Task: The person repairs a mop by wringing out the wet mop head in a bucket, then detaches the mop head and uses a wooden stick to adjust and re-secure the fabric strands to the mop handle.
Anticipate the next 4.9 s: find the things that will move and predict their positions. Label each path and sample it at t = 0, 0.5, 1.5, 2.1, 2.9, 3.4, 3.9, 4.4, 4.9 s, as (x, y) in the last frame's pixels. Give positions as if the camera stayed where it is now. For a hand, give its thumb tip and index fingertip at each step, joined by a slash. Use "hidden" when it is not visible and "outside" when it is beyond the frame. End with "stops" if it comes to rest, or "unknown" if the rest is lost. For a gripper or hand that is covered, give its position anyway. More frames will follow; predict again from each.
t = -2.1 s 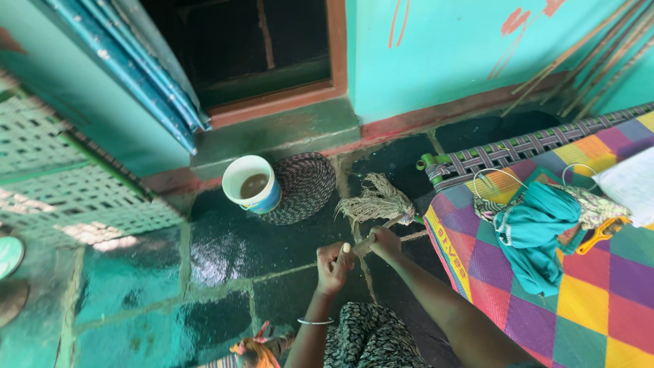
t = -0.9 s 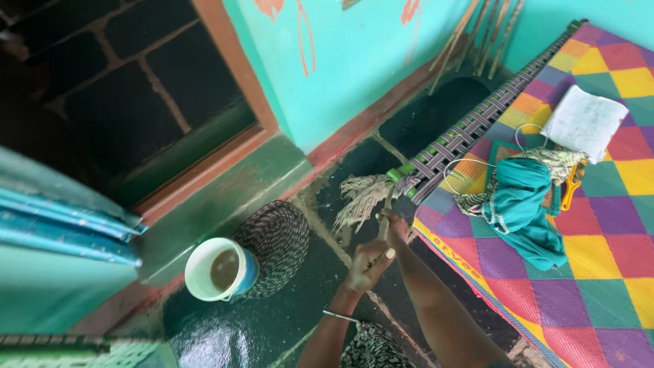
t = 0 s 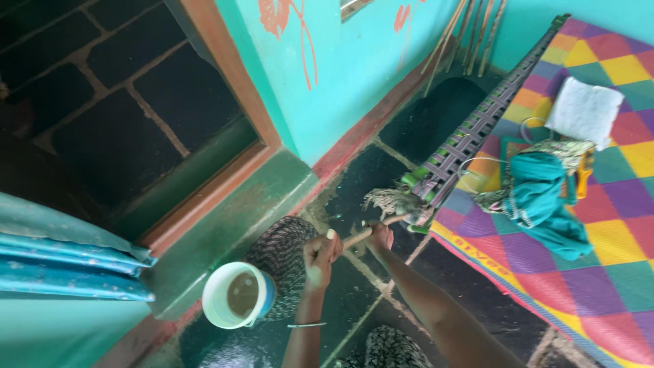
string mop with wooden handle: (393, 218) (304, 202) (430, 267) (455, 316) (328, 248) (431, 334) outside (370, 344) (283, 325)
left hand: (328, 233)/(328, 258) (284, 265)/(271, 282) (376, 282)/(373, 293) (400, 262)/(385, 280) (281, 280)/(290, 277) outside outside (265, 306)/(267, 323) (187, 328)/(208, 310)
right hand: (362, 227)/(365, 224) (289, 232)/(295, 233) (391, 277)/(391, 269) (426, 291)/(430, 282) (308, 252)/(317, 247) (405, 311)/(418, 305) outside (339, 286)/(343, 287) (271, 292)/(278, 285)

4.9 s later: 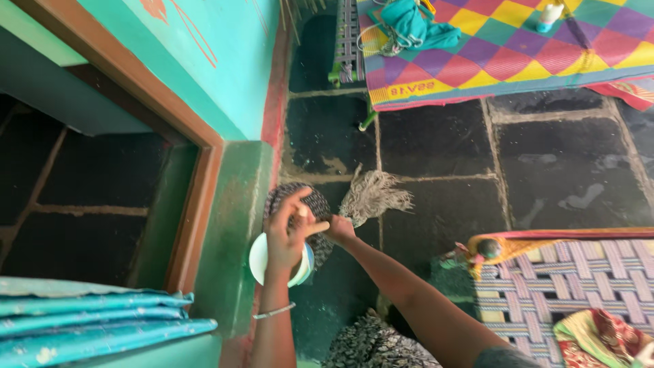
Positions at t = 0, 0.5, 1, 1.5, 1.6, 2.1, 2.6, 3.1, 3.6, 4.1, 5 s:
string mop with wooden handle: (353, 213) (423, 256) (407, 303) outside outside outside outside outside outside outside outside
left hand: (304, 210)/(307, 192) (325, 276)/(334, 269) (342, 360)/outside outside outside outside outside outside outside outside outside
right hand: (319, 228)/(319, 222) (367, 256)/(369, 253) (352, 287)/(361, 288) outside outside outside outside outside outside outside outside

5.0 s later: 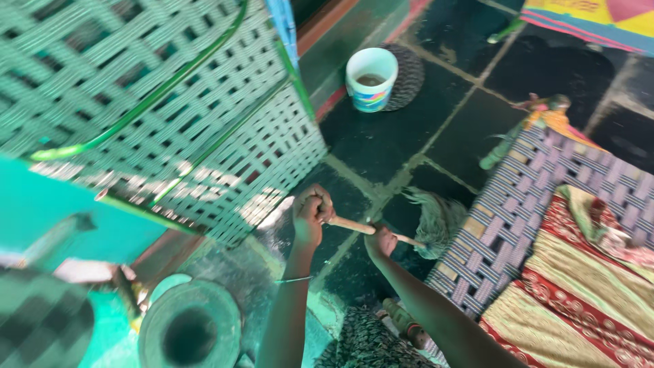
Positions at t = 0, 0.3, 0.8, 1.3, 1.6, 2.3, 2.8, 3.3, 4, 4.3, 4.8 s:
string mop with wooden handle: (414, 241) (343, 212) (221, 276) outside outside (385, 286) (323, 337) outside outside outside outside
left hand: (319, 199)/(325, 205) (267, 237)/(278, 244) outside outside outside (329, 341)/(321, 327) outside outside outside outside outside
right hand: (367, 217)/(372, 227) (309, 208)/(317, 217) (210, 297)/(220, 294) outside outside (355, 280)/(356, 269) (290, 337)/(299, 334) outside outside outside outside

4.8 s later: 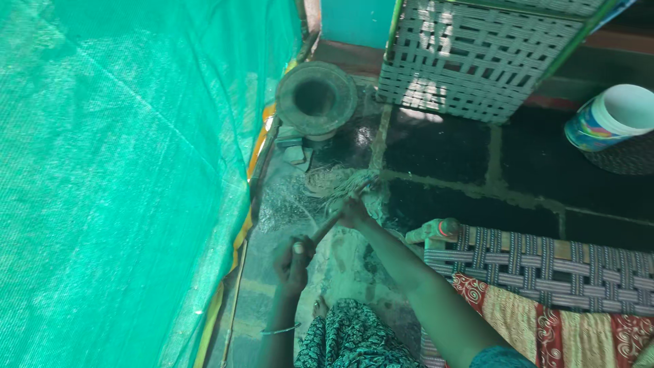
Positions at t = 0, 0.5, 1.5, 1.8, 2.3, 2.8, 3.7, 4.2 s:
string mop with wooden handle: (352, 192) (449, 207) (226, 275) (205, 326) (278, 345) outside outside outside
left hand: (298, 243)/(308, 254) (392, 199)/(390, 219) (164, 362)/outside outside outside outside outside outside
right hand: (335, 215)/(338, 215) (398, 208)/(409, 214) (229, 282)/(245, 284) (210, 326)/(223, 324) (267, 342)/(260, 334) (352, 358)/(357, 349) outside outside

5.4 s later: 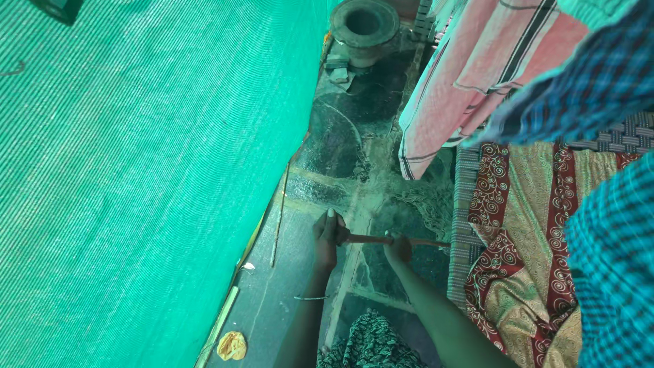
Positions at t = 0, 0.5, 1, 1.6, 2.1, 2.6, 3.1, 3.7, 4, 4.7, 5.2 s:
string mop with wooden handle: (421, 242) (320, 215) (292, 244) (438, 270) (427, 280) (284, 235) (215, 307) (361, 278) (436, 314) (330, 279) (227, 327)
left hand: (330, 211)/(341, 225) (250, 271)/(266, 284) (177, 306)/(200, 300) (331, 286)/(344, 292) (338, 266)/(347, 282) (211, 315)/(224, 327) outside (292, 347)/(288, 356) (354, 317)/(350, 305) (282, 342)/(275, 359) outside
right hand: (383, 227)/(387, 234) (296, 232)/(302, 229) (264, 267)/(268, 269) (386, 267)/(394, 269) (385, 257)/(390, 255) (253, 256)/(263, 258) (208, 329)/(214, 323) (330, 288)/(336, 285) (393, 294)/(405, 297) (296, 281)/(310, 281) (217, 338)/(223, 333)

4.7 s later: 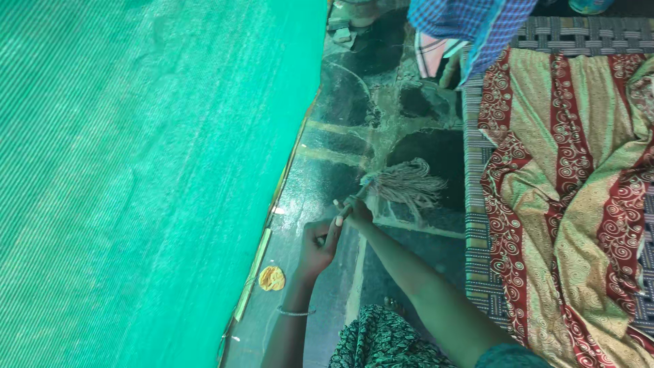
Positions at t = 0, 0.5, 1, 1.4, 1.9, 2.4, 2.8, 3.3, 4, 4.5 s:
string mop with wooden handle: (368, 186) (283, 230) (363, 235) (478, 273) (464, 298) (312, 257) (254, 305) (346, 305) outside (362, 338)
left hand: (339, 219)/(334, 237) (258, 272)/(257, 277) (306, 295)/(304, 297) (403, 318)/(405, 314) (375, 292)/(386, 291) (263, 351)/(275, 329) outside outside (344, 359)/(350, 340) outside
right hand: (333, 204)/(345, 206) (269, 259)/(272, 255) (326, 254)/(337, 256) (420, 267)/(426, 272) (403, 266)/(406, 269) (285, 271)/(289, 270) (243, 326)/(249, 314) (317, 312)/(320, 310) (404, 334)/(407, 339) (300, 324)/(307, 325)

